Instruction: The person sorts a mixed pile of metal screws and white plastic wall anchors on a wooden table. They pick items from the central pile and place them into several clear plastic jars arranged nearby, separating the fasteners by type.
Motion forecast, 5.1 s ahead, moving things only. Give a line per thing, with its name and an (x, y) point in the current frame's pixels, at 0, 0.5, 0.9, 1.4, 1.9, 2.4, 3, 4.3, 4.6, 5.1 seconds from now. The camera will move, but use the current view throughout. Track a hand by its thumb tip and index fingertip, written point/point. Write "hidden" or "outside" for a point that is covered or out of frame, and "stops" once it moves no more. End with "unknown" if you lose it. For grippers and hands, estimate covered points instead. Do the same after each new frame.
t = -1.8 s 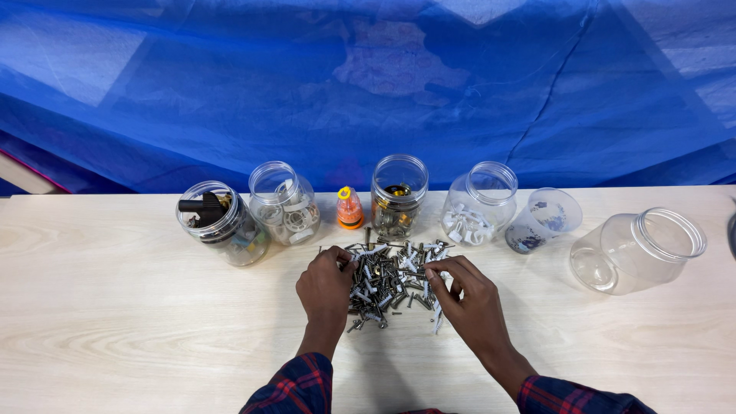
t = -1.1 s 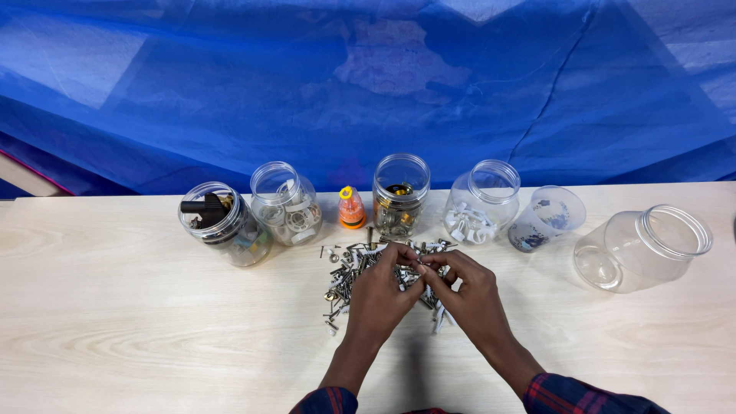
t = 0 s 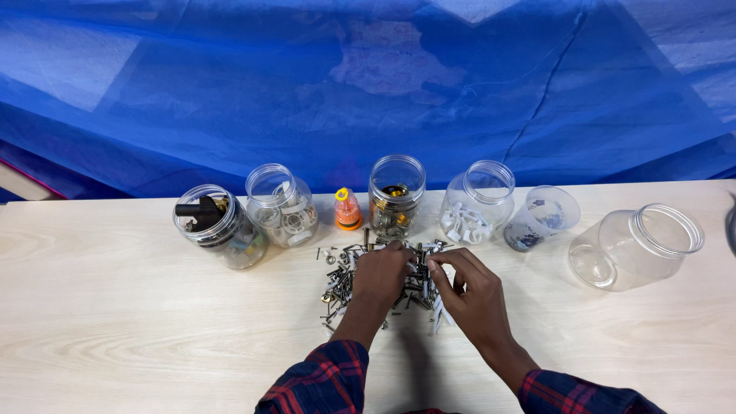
white plastic wall anchor: hidden (425, 259) (425, 261) (501, 185) hidden hidden hidden hidden hidden hidden
white plastic wall anchor: hidden hidden hidden hidden (448, 332) (448, 332) (448, 332) hidden (451, 331) (429, 265)
left hand: (407, 268)/(412, 262) (426, 264)/(419, 257) (432, 269)/(422, 253) (447, 333)/(429, 306) (437, 320)/(429, 305) (420, 274)/(415, 275) (417, 272)/(421, 279) (452, 330)/(455, 322) (446, 333)/(448, 326) (423, 267)/(433, 273)
right hand: (430, 267)/(431, 259) (436, 261)/(443, 245) (436, 260)/(434, 250) (515, 180)/(518, 173) (460, 263)/(459, 253) (433, 280)/(433, 266) (424, 290)/(423, 264) (482, 233)/(479, 230) (459, 266)/(458, 261) (434, 280)/(434, 260)

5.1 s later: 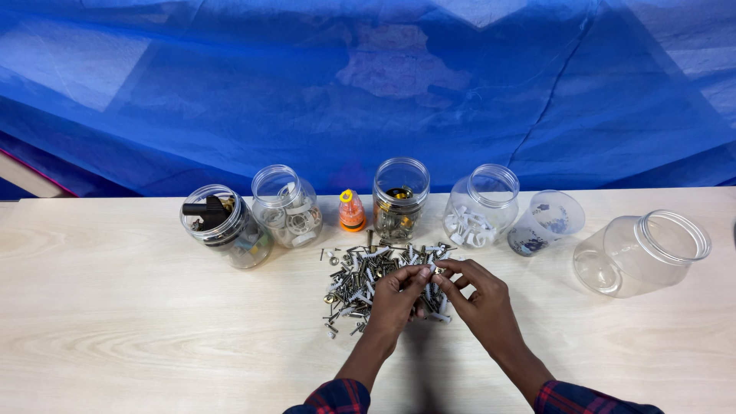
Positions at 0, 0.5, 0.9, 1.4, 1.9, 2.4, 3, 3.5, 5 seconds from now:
white plastic wall anchor: (432, 268) (468, 226) (507, 182) hidden hidden hidden hidden hidden hidden
white plastic wall anchor: hidden hidden hidden hidden hidden (443, 278) (475, 224) hidden hidden
left hand: (426, 270)/(436, 275) (422, 280)/(417, 276) (430, 308)/(426, 287) (432, 320)/(431, 313) (453, 329)/(441, 312) (442, 287)/(437, 284) (420, 283)/(419, 278) (423, 309)/(418, 291) (430, 296)/(423, 287)
right hand: (437, 283)/(437, 263) (472, 239)/(472, 227) (504, 190)/(511, 178) (481, 236)/(480, 228) (460, 271)/(458, 260) (451, 278)/(450, 263) (482, 236)/(482, 222) (506, 184)/(509, 170) (448, 300)/(450, 285)

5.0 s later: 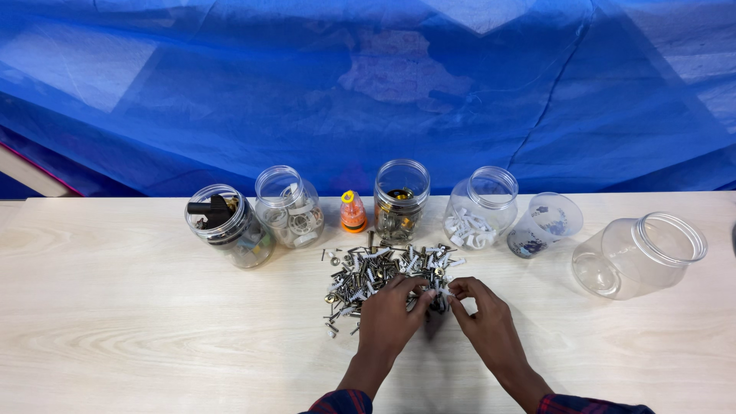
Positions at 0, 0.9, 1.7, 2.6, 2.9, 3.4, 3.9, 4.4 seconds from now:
white plastic wall anchor: (445, 293) (474, 221) hidden hidden hidden hidden hidden hidden
left hand: (432, 296)/(425, 288) (427, 296)/(424, 287) (419, 310)/(424, 299) stops
right hand: (450, 301)/(452, 286) (479, 234)/(482, 222) (497, 212)/(496, 202) (435, 312)/(436, 302) (429, 317)/(431, 299) (434, 313)/(434, 306) (447, 301)/(448, 290) (458, 291)/(450, 283)

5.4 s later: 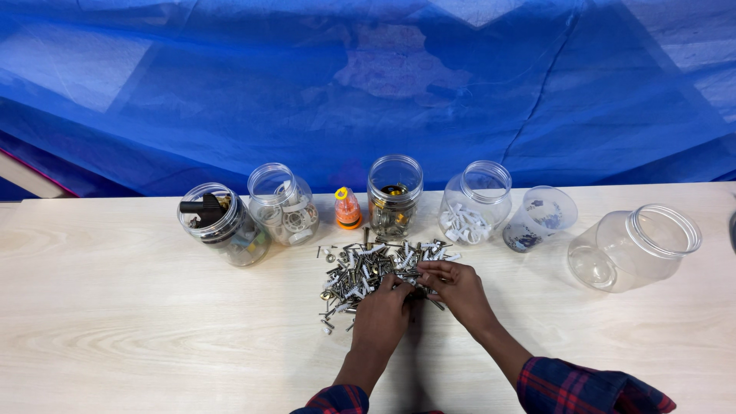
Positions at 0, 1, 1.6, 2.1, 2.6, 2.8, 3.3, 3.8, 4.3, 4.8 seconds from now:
white plastic wall anchor: (416, 274) (472, 237) hidden hidden hidden hidden hidden hidden hidden hidden
white plastic wall anchor: hidden hidden hidden hidden (450, 260) (487, 211) hidden hidden hidden hidden
left hand: (405, 302)/(411, 292) (408, 307)/(413, 296) (409, 266)/(400, 261) (411, 269)/(402, 264) (445, 270)/(437, 258) (425, 266)/(420, 257) (404, 260)/(416, 248) (397, 262)/(404, 255) (399, 260)/(399, 257) (415, 258)/(406, 253)
right hand: (422, 276)/(417, 265) (464, 240)/(465, 232) (477, 229)/(476, 220) (446, 283)/(444, 271) (448, 267)/(451, 256) (483, 218)/(487, 208) (473, 228)/(473, 223) (436, 269)/(435, 261) (440, 270)/(438, 262) (441, 266)/(441, 254)

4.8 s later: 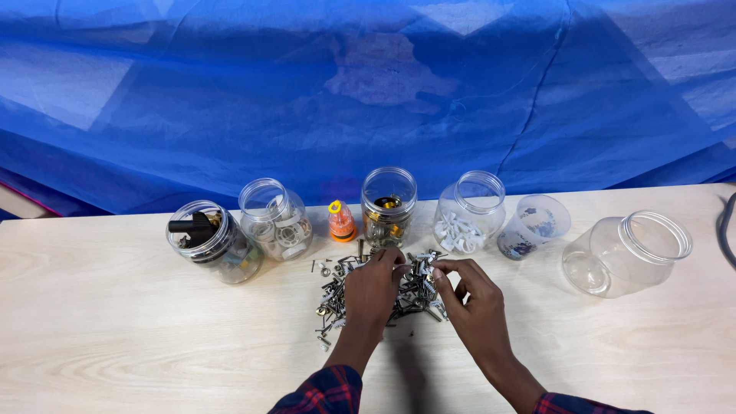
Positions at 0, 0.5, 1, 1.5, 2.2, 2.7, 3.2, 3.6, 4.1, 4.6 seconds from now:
white plastic wall anchor: (401, 267) (424, 265) hidden hidden hidden hidden hidden hidden hidden hidden
white plastic wall anchor: hidden hidden hidden hidden hidden (442, 265) (485, 186) hidden hidden hidden
left hand: (408, 267)/(399, 262) (432, 282)/(418, 266) (378, 283)/(371, 271) (410, 262)/(419, 250) (414, 261)/(418, 256) (442, 280)/(431, 269) (422, 284)/(418, 272) (425, 281)/(412, 275) (419, 281)/(411, 280) (422, 284)/(413, 282)
right hand: (434, 276)/(434, 264) (430, 266)/(428, 259) (488, 179)/(490, 171) (439, 293)/(436, 281) (444, 296)/(439, 285) (442, 274)/(446, 258) (488, 186)/(492, 181) (478, 226)/(478, 218) (450, 265)/(447, 252) (438, 278)/(442, 261)

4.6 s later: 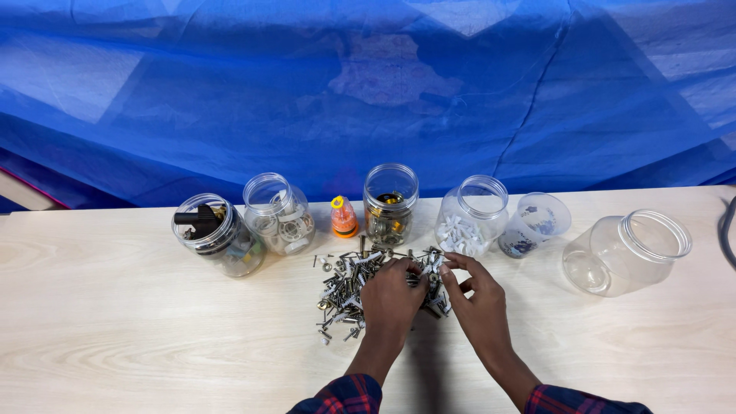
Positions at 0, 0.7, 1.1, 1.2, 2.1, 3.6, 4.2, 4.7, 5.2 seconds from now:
white plastic wall anchor: (431, 268) (490, 186) hidden hidden hidden hidden hidden hidden hidden
left hand: (426, 278)/(417, 275) (423, 279)/(419, 266) (422, 273)/(425, 262) (424, 274)/(424, 263) (430, 266)/(435, 270) (423, 279)/(417, 278) (424, 274)/(416, 272) (417, 259)/(421, 258) (413, 255)/(426, 263)
right hand: (441, 272)/(446, 255) (493, 194)/(498, 183) (484, 230)/(485, 223) (469, 265)/(471, 256) (437, 274)/(433, 259) (452, 282)/(453, 273) (450, 279)/(449, 265) (428, 270)/(432, 247) (428, 263)/(428, 252)

